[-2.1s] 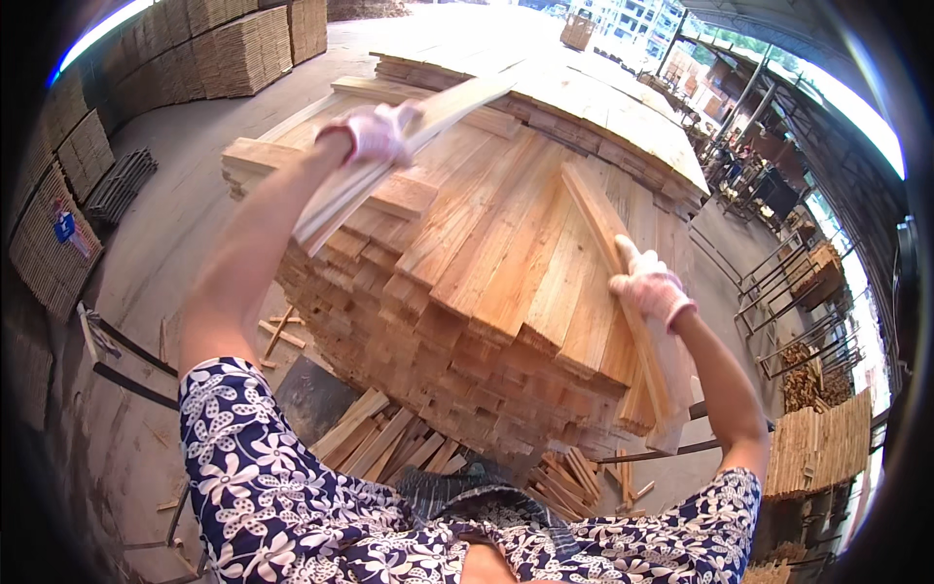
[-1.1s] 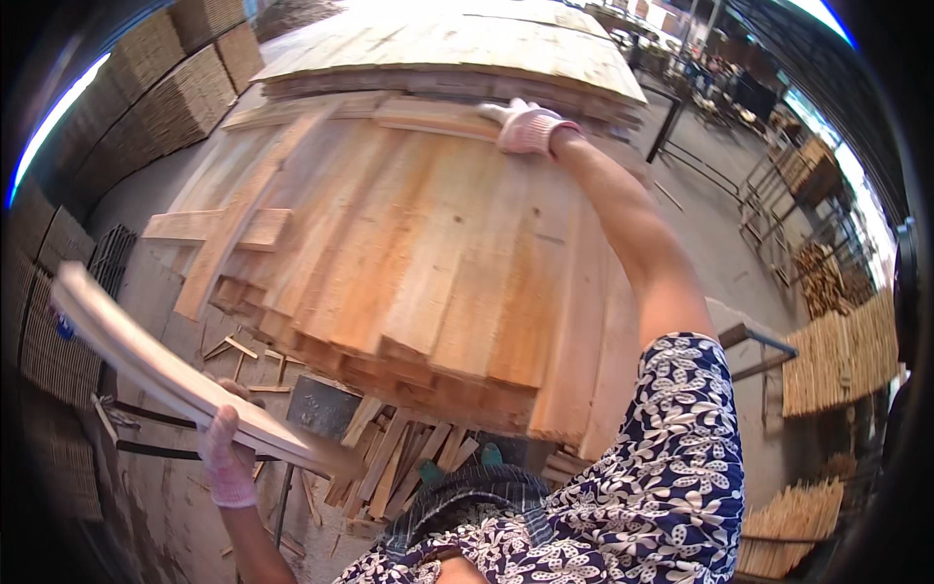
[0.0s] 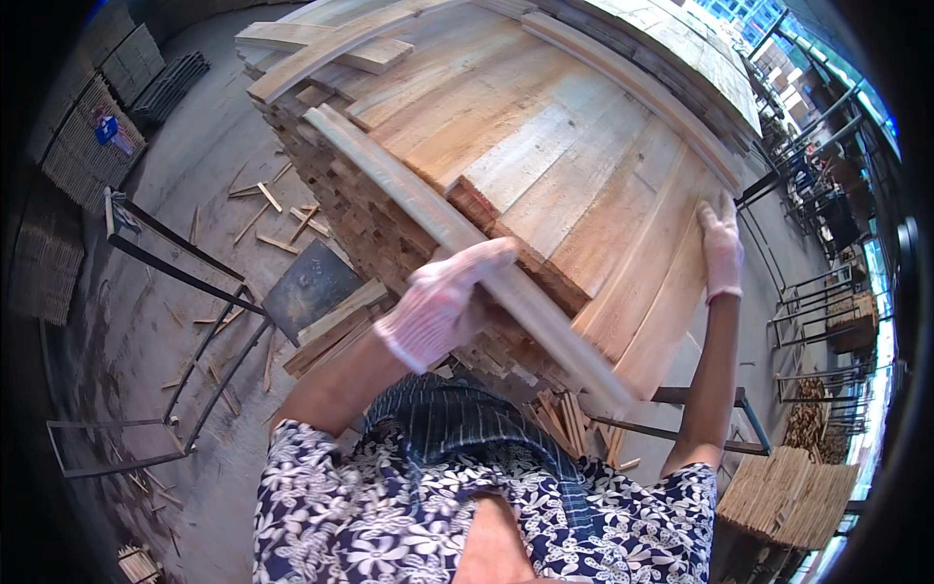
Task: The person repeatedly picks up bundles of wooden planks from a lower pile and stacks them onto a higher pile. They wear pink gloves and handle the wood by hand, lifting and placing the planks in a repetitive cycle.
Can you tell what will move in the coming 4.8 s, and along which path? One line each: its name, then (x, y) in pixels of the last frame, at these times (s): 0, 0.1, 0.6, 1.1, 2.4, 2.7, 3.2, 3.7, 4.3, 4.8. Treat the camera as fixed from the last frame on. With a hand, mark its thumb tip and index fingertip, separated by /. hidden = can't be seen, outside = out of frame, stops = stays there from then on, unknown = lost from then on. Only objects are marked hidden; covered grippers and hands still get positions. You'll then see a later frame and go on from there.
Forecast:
small bunch of pale wooden planks: (467, 251) (489, 241) (480, 240) (512, 132) hidden hidden hidden hidden hidden hidden
bundle of wooden planks: hidden hidden (384, 364) (384, 364) (384, 364) (384, 364) (388, 365) (379, 344) (386, 354) (377, 376)
left hand: (502, 298)/(511, 265) (514, 268)/(526, 243) (492, 250)/(508, 252) (514, 217)/(517, 215) (385, 414)/(381, 421) (343, 385)/(328, 395) (329, 332)/(323, 335) (361, 362)/(350, 367) (388, 377)/(383, 377) (372, 383)/(373, 390)
right hand: (706, 205)/(723, 195) (711, 199)/(725, 189) (703, 192)/(729, 172) (620, 281)/(619, 213) (435, 379)/(435, 388) (437, 384)/(444, 401) (429, 382)/(436, 389) (402, 363)/(406, 368) (412, 362)/(414, 370) (405, 372)/(408, 382)

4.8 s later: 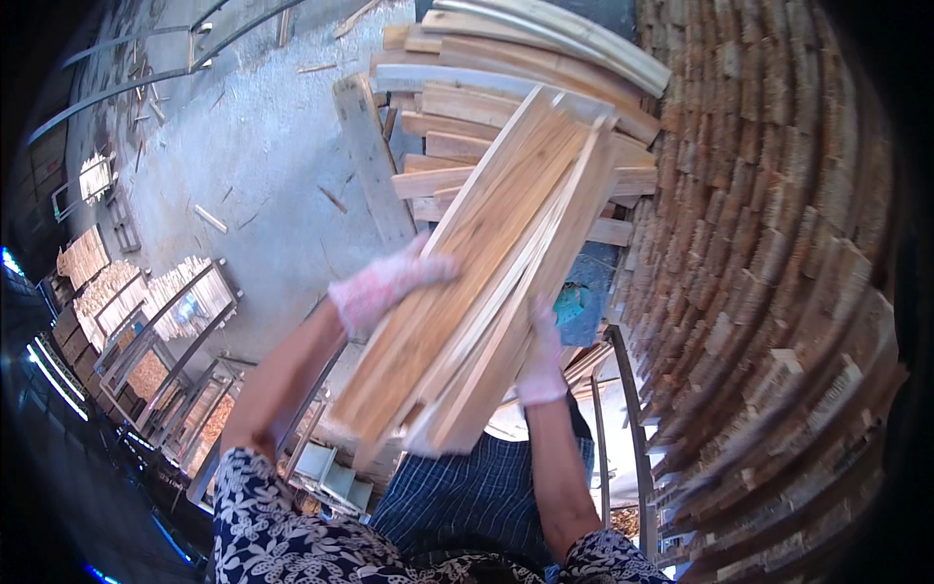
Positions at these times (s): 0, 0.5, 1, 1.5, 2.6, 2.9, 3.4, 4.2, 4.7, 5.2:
bundle of wooden planks: (482, 270) (477, 325) hidden hidden hidden hidden hidden hidden hidden hidden
left hand: (456, 273)/(448, 240) (460, 311)/(457, 285) (190, 569)/(166, 411) unknown
right hand: (536, 297)/(518, 282) (534, 314)/(517, 305) unknown

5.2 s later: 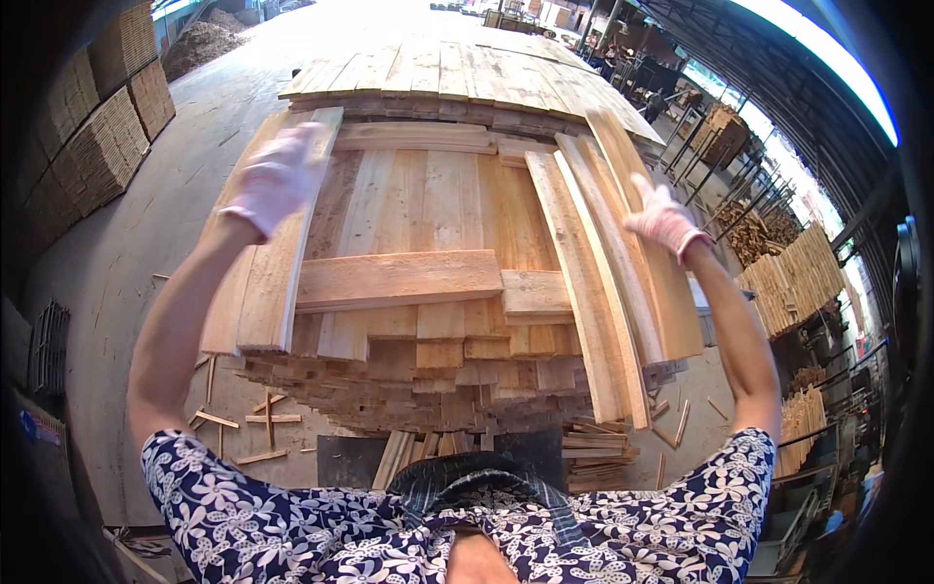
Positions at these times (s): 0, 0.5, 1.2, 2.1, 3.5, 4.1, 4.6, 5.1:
bundle of wooden planks: (277, 234) (277, 234) (277, 234) (273, 254) (308, 233) (330, 262) hidden hidden
left hand: (323, 170)/(315, 146) (602, 223)/(562, 204) (390, 175)/(370, 163) (189, 239)/(203, 251) (245, 179)/(235, 191) (251, 159)/(233, 150) (359, 554)/(352, 551) (488, 527)/(485, 531)
right hand: (622, 220)/(634, 176) (632, 230)/(636, 194) (527, 178)/(525, 154) (362, 191)/(394, 154) (420, 192)/(445, 165) (416, 179)/(409, 154) (359, 512)/(342, 499) (487, 476)/(490, 481)

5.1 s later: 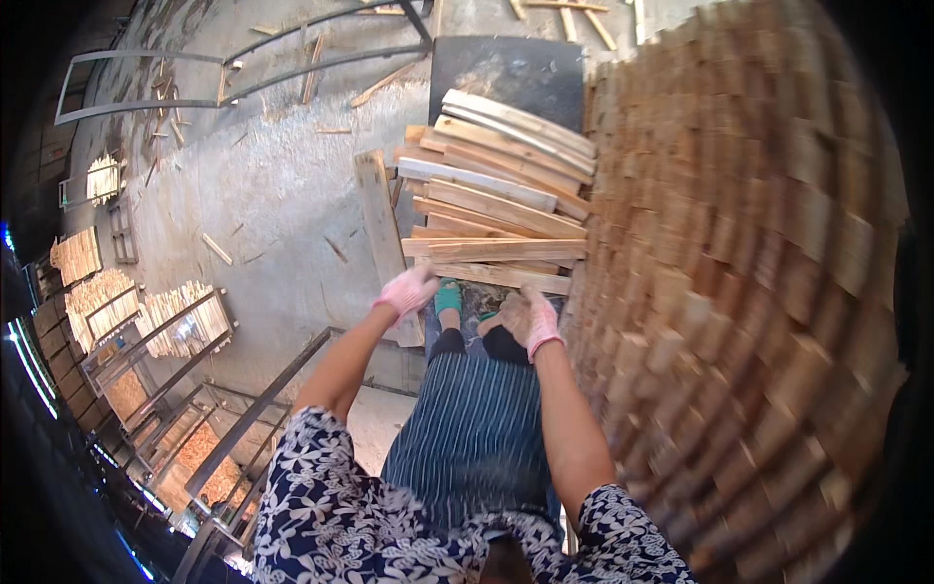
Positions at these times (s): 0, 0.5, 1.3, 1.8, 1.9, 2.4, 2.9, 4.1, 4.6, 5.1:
bundle of tan and grey planks: (489, 234) (500, 239) (500, 262) (476, 274) (472, 282) (446, 247) hidden (792, 565) hidden hidden
left hand: (434, 282)/(426, 272) (471, 189)/(454, 167) (478, 266)/(479, 249) (470, 277)/(462, 279) (464, 289)/(460, 286) (384, 343)/(398, 293) unknown
right hand: (521, 289)/(511, 290) (510, 290)/(494, 284) (517, 280)/(500, 268) (501, 282)/(486, 280) (501, 288)/(484, 283) (452, 331)/(457, 276) unknown

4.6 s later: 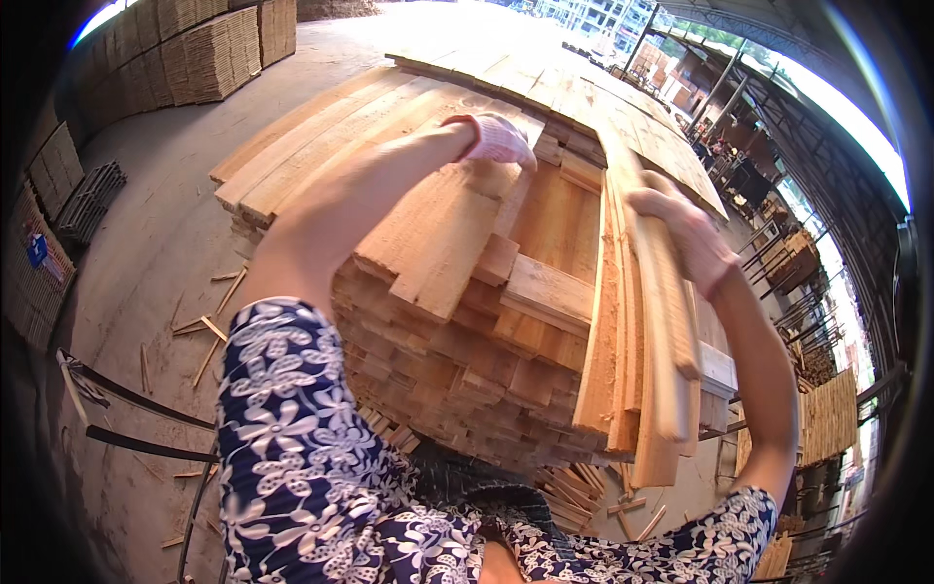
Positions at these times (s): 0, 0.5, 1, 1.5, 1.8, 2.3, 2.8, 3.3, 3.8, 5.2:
bundle of tan and grey planks: (642, 292) (631, 305) (652, 315) (693, 322) (702, 314) (549, 227) (551, 227) (563, 222) (538, 183) (538, 183)
orange-brown wooden planks: hidden hidden (615, 309) (577, 266) (380, 135) (381, 202) (276, 313) (360, 281) (368, 230) (407, 202)
left hand: (518, 169)/(513, 148) (499, 182)/(483, 161) (648, 262)/(621, 234) (592, 180)/(626, 182) (429, 106)/(424, 87) (415, 163)/(414, 130) (242, 246)/(234, 247) (318, 258)/(290, 237) (278, 173)/(275, 193) (409, 171)/(411, 154)
right hand: (638, 203)/(635, 185) (546, 192)/(557, 174) (669, 243)/(671, 225) (676, 258)/(674, 251) (677, 230)/(676, 226) (560, 162)/(561, 157) (566, 159)/(563, 151) (567, 151)/(576, 141) (421, 247)/(409, 197) (660, 271)/(677, 221)

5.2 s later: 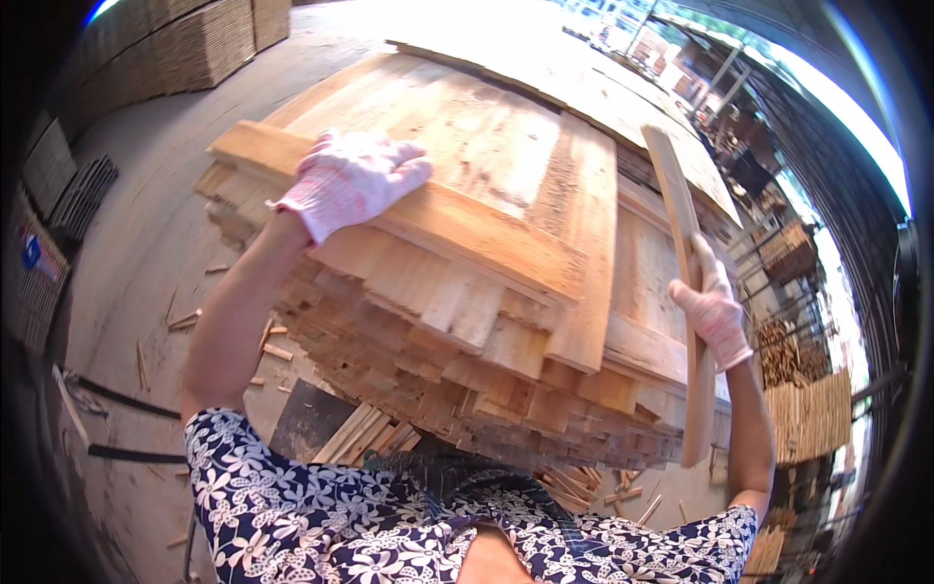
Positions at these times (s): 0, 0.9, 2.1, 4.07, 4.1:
orange-brown wooden planks: (409, 204) (396, 209) (396, 222) hidden hidden
thin wooden plank: (695, 285) (468, 83) (484, 84) hidden hidden
left hand: (413, 177)/(414, 156) (434, 175)/(410, 158) (320, 99)/(311, 73) (375, 494)/(372, 496) (368, 490)/(364, 491)
right hand: (675, 284)/(694, 232) (480, 92)/(483, 78) (511, 165)/(502, 146) (403, 473)/(409, 474) (403, 471)/(409, 476)

